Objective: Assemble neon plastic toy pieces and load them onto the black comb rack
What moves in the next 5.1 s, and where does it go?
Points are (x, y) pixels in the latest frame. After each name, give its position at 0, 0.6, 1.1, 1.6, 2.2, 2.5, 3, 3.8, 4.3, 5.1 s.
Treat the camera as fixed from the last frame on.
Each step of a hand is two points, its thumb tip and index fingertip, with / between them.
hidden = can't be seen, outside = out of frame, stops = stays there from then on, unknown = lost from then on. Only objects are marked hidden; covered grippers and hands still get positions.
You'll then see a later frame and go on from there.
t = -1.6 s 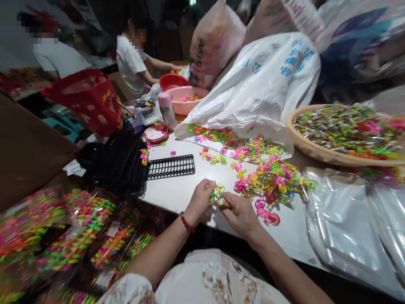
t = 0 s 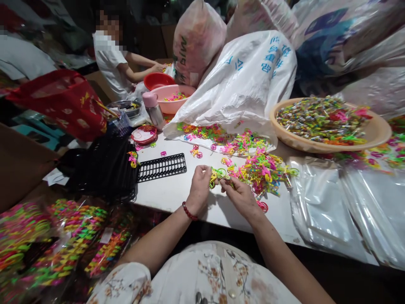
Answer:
pink and orange toy bicycle: (196, 152) (196, 152) (196, 152) (196, 147) (206, 164) (209, 166) (202, 174) (215, 182) (212, 184) (230, 163)
left hand: (212, 166)/(211, 170) (215, 170)/(216, 172) (213, 172)/(214, 181) (199, 148)/(197, 150) (205, 160)/(202, 160) (207, 162)/(204, 163) (207, 169)/(203, 166) (215, 176)/(213, 176) (216, 180)/(215, 178) (217, 147)/(215, 148)
right hand: (221, 181)/(221, 188) (222, 185)/(222, 191) (225, 193)/(215, 183) (244, 185)/(238, 178) (218, 187)/(222, 196) (220, 188)/(219, 191) (220, 184)/(217, 184) (220, 187)/(218, 188) (219, 189)/(216, 192) (230, 186)/(227, 173)

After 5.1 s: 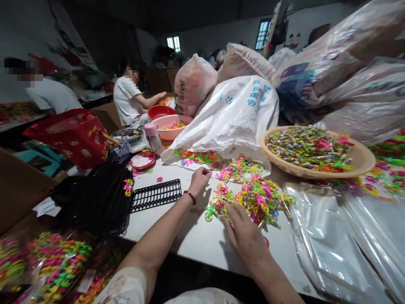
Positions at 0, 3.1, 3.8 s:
blue and pink toy bicycle: hidden (216, 213) (196, 215)
left hand: (211, 173)/(209, 174) (203, 170)/(205, 172) (197, 203)/(194, 205)
right hand: (223, 217)/(220, 202) (220, 210)/(223, 215) (207, 219)/(206, 216)

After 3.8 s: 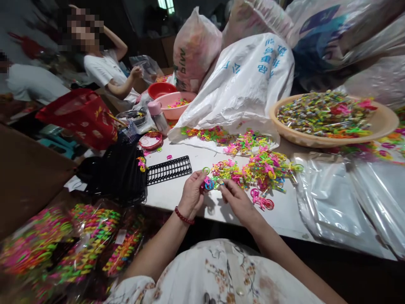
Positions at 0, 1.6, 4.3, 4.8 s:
blue and pink toy bicycle: (208, 183) (214, 192) hidden hidden
left hand: (209, 172)/(206, 175) (214, 175)/(212, 182) unknown

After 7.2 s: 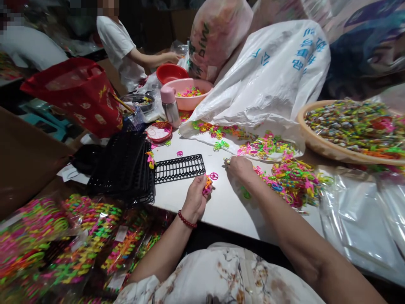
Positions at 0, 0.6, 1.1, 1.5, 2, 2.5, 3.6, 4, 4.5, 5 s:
magenta and orange toy bicycle: (209, 183) (216, 183) (228, 187) (235, 190) (237, 186) (237, 189) (256, 179) hidden hidden hidden
green toy bicycle: (221, 145) (221, 145) (221, 145) (221, 145) (221, 145) (221, 145) (231, 170) (247, 180) (250, 180) (243, 181)
left hand: (209, 177)/(207, 179) (214, 173)/(214, 183) (226, 178)/(223, 179) (230, 181)/(227, 178) (234, 176)/(231, 180) (233, 180)/(232, 181) (236, 163)/(230, 170) (250, 173)/(247, 181) (251, 174)/(247, 183) (246, 174)/(240, 184)
right hand: (229, 164)/(232, 164) (228, 187)/(226, 191) (234, 189)/(233, 199) (240, 191)/(244, 201) (244, 189)/(241, 197) (237, 194)/(245, 207) (259, 186)/(250, 190) (257, 184)/(252, 190) (258, 187)/(252, 189) (254, 194)/(244, 193)

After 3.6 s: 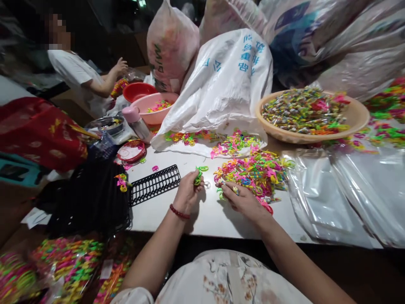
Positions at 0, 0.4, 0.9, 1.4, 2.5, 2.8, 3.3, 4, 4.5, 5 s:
green toy bicycle: (200, 175) (213, 182) (216, 181) (212, 183) hidden hidden hidden hidden hidden hidden
green and yellow toy bicycle: hidden hidden hidden hidden (197, 172) (197, 172) (197, 172) (204, 177) (204, 189) (203, 196)
beaded keychain clasp: hidden hidden hidden hidden (225, 204) (225, 208) (224, 211) (217, 195) (208, 206) (212, 193)
left hand: (200, 168)/(199, 176) (211, 176)/(211, 184) (213, 176)/(212, 185) (211, 176)/(210, 187) (191, 158)/(190, 155) (191, 162)/(187, 158) (191, 156)/(189, 157) (202, 181)/(196, 174) (203, 184)/(201, 192) (201, 184)/(200, 188)
right hand: (220, 186)/(219, 191) (220, 185)/(219, 191) (220, 188)/(218, 190) (220, 194)/(213, 196) (217, 204)/(215, 207) (215, 207)/(213, 211) (216, 211)/(214, 215) (215, 194)/(216, 186) (211, 207)/(200, 193) (211, 195)/(208, 193)

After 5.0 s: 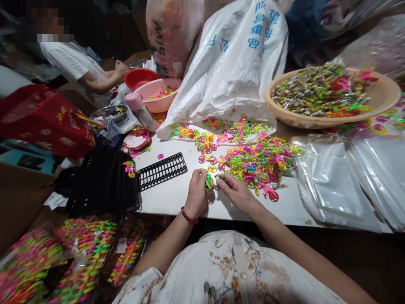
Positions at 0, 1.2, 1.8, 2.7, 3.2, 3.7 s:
green and yellow toy bicycle: (209, 180) (215, 181) (215, 188) stops
magenta and yellow toy bicycle: (207, 160) (207, 160) (207, 160) (193, 167) (188, 170) (187, 168)
beaded keychain clasp: (218, 180) (217, 187) (221, 187) (226, 188) stops
left hand: (207, 170)/(206, 174) (210, 174)/(211, 179) (207, 165)/(210, 170) (198, 165)/(195, 166) (192, 167)/(185, 165) (187, 165)/(186, 167)
right hand: (217, 181)/(214, 179) (217, 180)/(219, 193) (218, 186)/(223, 197) unknown

